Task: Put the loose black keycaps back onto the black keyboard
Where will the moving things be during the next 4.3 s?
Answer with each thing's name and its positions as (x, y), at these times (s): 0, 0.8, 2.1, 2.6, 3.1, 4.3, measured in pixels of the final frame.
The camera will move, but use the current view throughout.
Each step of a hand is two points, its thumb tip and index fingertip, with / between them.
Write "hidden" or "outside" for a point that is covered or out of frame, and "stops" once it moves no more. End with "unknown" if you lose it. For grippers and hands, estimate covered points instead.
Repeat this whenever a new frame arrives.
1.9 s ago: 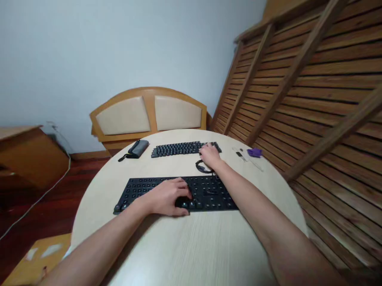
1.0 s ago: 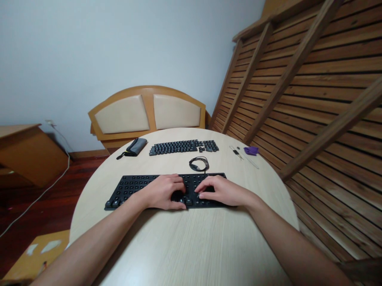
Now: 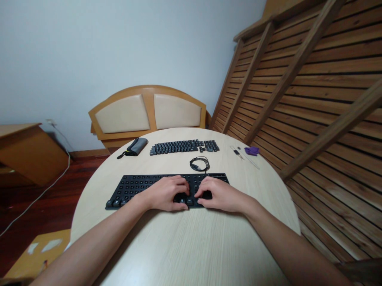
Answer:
small black keycap: (201, 151) (201, 151) (201, 151) (201, 151) (204, 151) (193, 195)
right hand: (199, 202)/(195, 200) (199, 203)/(194, 202) (204, 162)/(202, 162) (203, 152)/(200, 150) (205, 153)/(204, 152) (196, 199)/(192, 196)

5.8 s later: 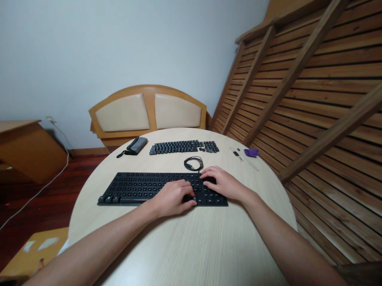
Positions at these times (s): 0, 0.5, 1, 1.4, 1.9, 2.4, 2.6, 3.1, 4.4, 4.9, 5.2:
small black keycap: (204, 150) (204, 150) (204, 150) (204, 150) (204, 150) (204, 150) (204, 152) (210, 164) (197, 198) stops
right hand: (204, 182)/(200, 180) (203, 182)/(199, 179) (203, 182)/(200, 178) (203, 182)/(199, 175) (205, 155)/(203, 153) (204, 154)/(203, 149) (206, 155)/(203, 153) (211, 164)/(210, 163) (202, 201)/(197, 199) (201, 203)/(199, 200) (202, 203)/(200, 201)

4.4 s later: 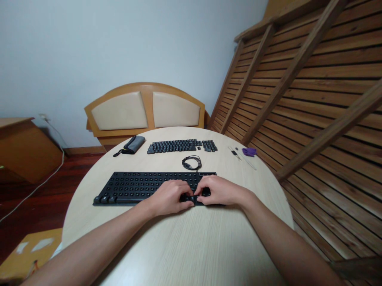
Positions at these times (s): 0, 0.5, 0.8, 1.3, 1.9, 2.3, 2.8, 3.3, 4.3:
wide black keycap: hidden hidden hidden hidden (207, 150) (207, 150) (206, 151) (210, 164) (209, 196)
right hand: (200, 200)/(195, 198) (199, 202)/(197, 199) (200, 202)/(198, 200) (199, 201)/(197, 200) (201, 179)/(200, 181) (207, 162)/(206, 153) (205, 157)/(205, 148) (213, 165)/(210, 164) (210, 199)/(205, 195)

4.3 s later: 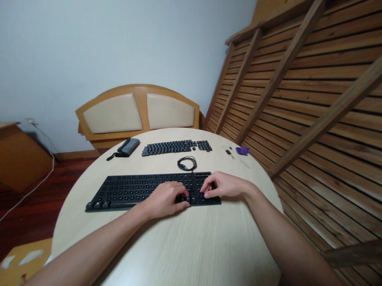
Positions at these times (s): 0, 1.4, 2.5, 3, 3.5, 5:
small black keycap: (208, 150) (208, 150) (208, 150) (208, 150) (207, 151) (210, 188)
right hand: (205, 199)/(200, 195) (204, 203)/(200, 199) (204, 203)/(202, 201) (210, 160)/(208, 152) (208, 158)/(206, 150) (212, 191)/(208, 188)

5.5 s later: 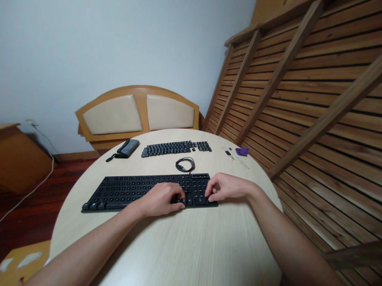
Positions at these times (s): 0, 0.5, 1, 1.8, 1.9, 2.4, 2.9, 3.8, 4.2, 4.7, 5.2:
long black keycap: (210, 149) (210, 149) (210, 149) (210, 149) (210, 149) (210, 149) (210, 149) (212, 155) (217, 169) (216, 175) (213, 188)
right hand: (211, 202)/(206, 199) (211, 204)/(206, 201) (211, 203)/(207, 200) (211, 201)/(207, 202) (211, 201)/(208, 202) (213, 198)/(210, 203) (214, 160)/(212, 154) (214, 158)/(212, 156) (219, 172)/(219, 171) (218, 179)/(218, 177) (219, 199)/(208, 186)

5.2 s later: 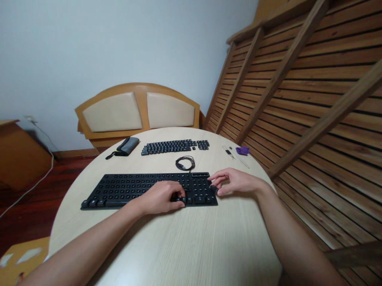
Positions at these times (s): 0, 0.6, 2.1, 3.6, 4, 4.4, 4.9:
long black keycap: (214, 187) (214, 193) (215, 195) (213, 197) stops
right hand: (219, 198)/(208, 185) (219, 204)/(210, 193) (219, 206)/(214, 193) (219, 203)/(213, 195) (217, 204)/(214, 199) (209, 177)/(208, 177) (209, 153)/(209, 145)

